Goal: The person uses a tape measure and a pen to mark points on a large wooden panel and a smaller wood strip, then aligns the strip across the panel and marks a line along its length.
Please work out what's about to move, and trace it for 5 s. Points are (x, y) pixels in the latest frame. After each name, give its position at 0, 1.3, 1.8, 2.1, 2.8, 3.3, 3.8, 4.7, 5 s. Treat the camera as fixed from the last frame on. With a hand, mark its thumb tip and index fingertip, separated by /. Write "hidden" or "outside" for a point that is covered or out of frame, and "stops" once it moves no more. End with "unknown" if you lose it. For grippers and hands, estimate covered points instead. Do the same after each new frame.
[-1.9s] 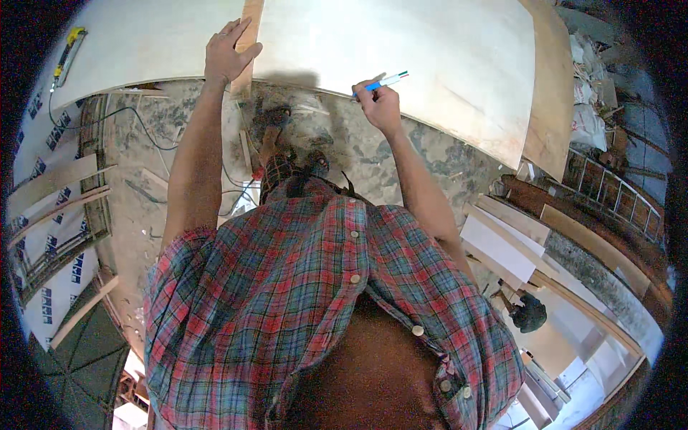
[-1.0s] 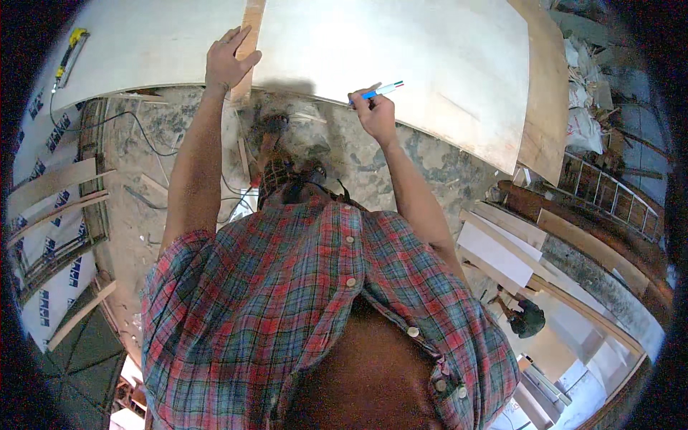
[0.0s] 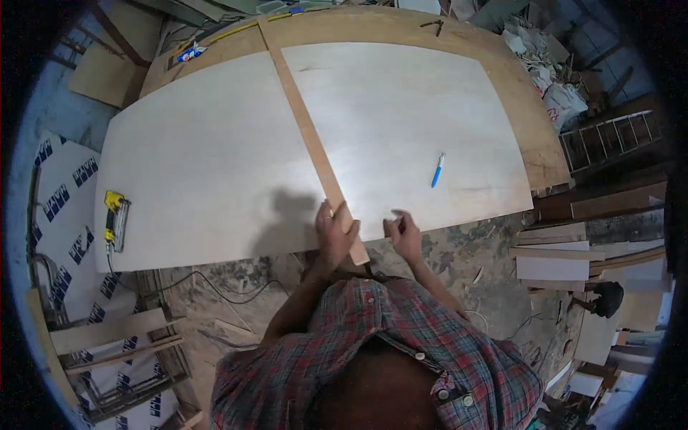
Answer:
long thin wooden strip: (302, 120) (381, 103) (376, 101) (374, 108) (382, 135) (372, 151) (378, 138) (377, 114) (377, 102)
left hand: (355, 220)/(341, 201) (398, 216)/(392, 196) (395, 221)/(390, 199) (392, 222)/(389, 200) (392, 221)/(373, 200) (386, 248)/(370, 230) (388, 245)/(372, 231) (395, 235)/(375, 225) (393, 205)/(376, 191)
right hand: (390, 219)/(398, 209) (437, 168)/(441, 174) (429, 169)/(434, 172) (430, 169)/(436, 175) (433, 174)/(435, 176) stops

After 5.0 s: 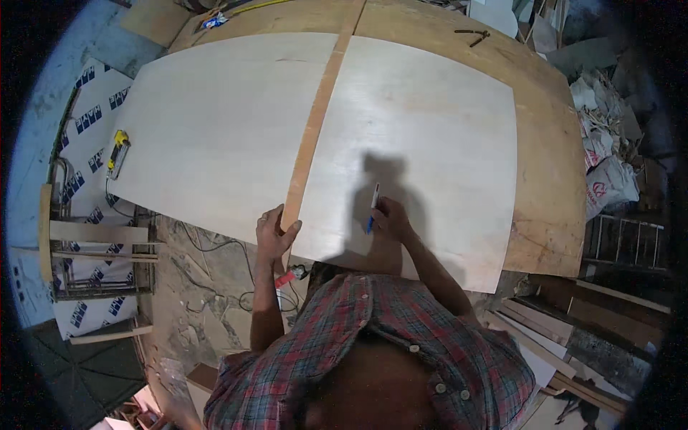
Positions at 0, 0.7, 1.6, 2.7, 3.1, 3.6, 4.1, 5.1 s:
long thin wooden strip: (319, 107) (321, 103) (324, 101) (325, 95) (322, 102) (312, 143) (309, 161) (315, 144)
blue and white pen: (373, 207) (361, 104) (357, 33) (361, 37) (360, 38) (331, 134) (298, 281) (317, 282)
left hand: (296, 222)/(283, 202) (318, 127)/(313, 112) (322, 140)/(312, 117) (323, 139)/(313, 116) (322, 136)/(313, 114) (317, 126)/(313, 114) (318, 121)/(315, 108) (327, 124)/(318, 106)
right hand: (371, 207)/(374, 209) (357, 102)/(357, 108) (350, 37)/(359, 38) (357, 35)/(358, 36) (353, 42)/(354, 42) (333, 104)/(338, 105) (293, 281)/(298, 269) (307, 283)/(311, 273)

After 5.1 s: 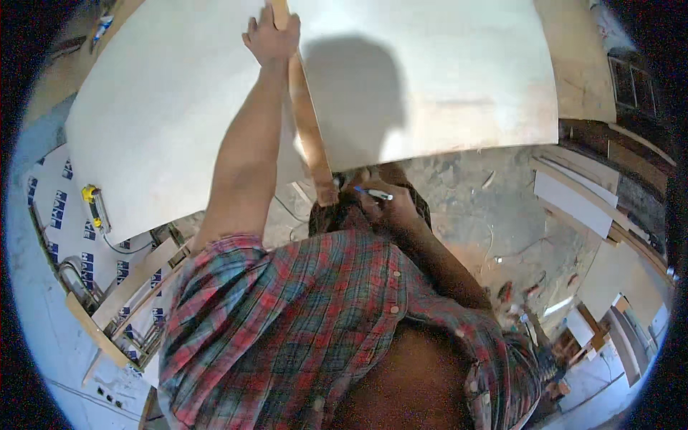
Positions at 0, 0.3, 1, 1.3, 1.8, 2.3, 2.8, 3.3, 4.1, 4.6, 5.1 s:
long thin wooden strip: (288, 43) (237, 56) (195, 162) (154, 185) (120, 181) (129, 160) (113, 143) (110, 162) (114, 165) stops
blue and white pen: (374, 193) (415, 143) (250, 128) (207, 140) (212, 134) (218, 130) (212, 130) (169, 240) (178, 233) (167, 232) (166, 234)
left hand: (292, 14)/(269, 3) (252, 69)/(227, 60) (229, 211)/(215, 213) (176, 215)/(166, 218) (139, 214)/(119, 216) (171, 233)/(158, 224) (161, 214)/(144, 198) (163, 216)/(143, 197) (156, 215)/(137, 195) stops
right hand: (363, 199)/(362, 186) (404, 142)/(401, 134) (253, 136)/(237, 124) (212, 144)/(197, 136) (213, 139)/(201, 130) (218, 135)/(208, 123) (208, 136)/(206, 124) (168, 244)/(166, 234) (170, 233)/(176, 224) (160, 229)/(166, 220) (159, 229)/(165, 222)

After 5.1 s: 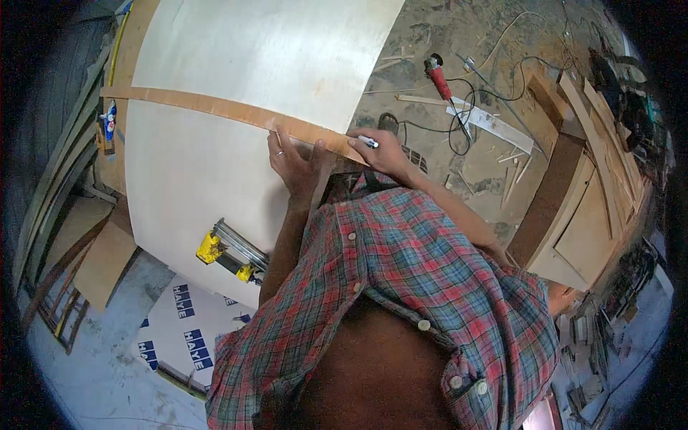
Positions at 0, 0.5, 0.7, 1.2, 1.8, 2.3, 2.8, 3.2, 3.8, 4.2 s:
long thin wooden strip: (226, 109) (225, 106) (221, 107) (205, 105) (204, 107) (204, 107) (208, 108) (210, 106) (224, 110) (209, 107)
left hand: (326, 140)/(278, 123) (322, 142)/(278, 128) (307, 136)/(270, 124) (249, 100)/(206, 108) (250, 105)/(207, 110) (251, 106)/(208, 111) (251, 105)/(209, 111) (249, 104)/(209, 108) stops

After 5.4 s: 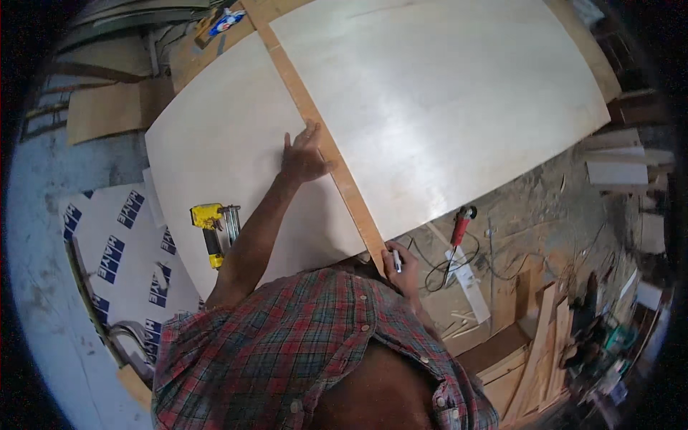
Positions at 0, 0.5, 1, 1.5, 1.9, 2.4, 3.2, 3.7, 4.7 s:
long thin wooden strip: (312, 118) (309, 113) (305, 108) (302, 102) (304, 104) (308, 113) (317, 124) (283, 153) (155, 300)
blue and white pen: (396, 259) (368, 100) (292, 21) (269, 7) (279, 5) (321, 76) (455, 291) hidden hidden
left hand: (335, 158)/(314, 120) (337, 166)/(316, 122) (331, 150)/(319, 126) (338, 167)/(324, 133) (334, 162)/(325, 136) (324, 149)/(326, 129) (345, 160)/(316, 122) (299, 200)/(294, 194) (246, 366)/(243, 362)
right hand: (390, 247)/(391, 242) (361, 97)/(362, 102) (284, 24)/(290, 26) (267, 12)/(272, 15) (273, 6)/(276, 11) (308, 76)/(309, 78) (446, 286)/(447, 280) (451, 296)/(450, 294) (414, 333)/(417, 324)

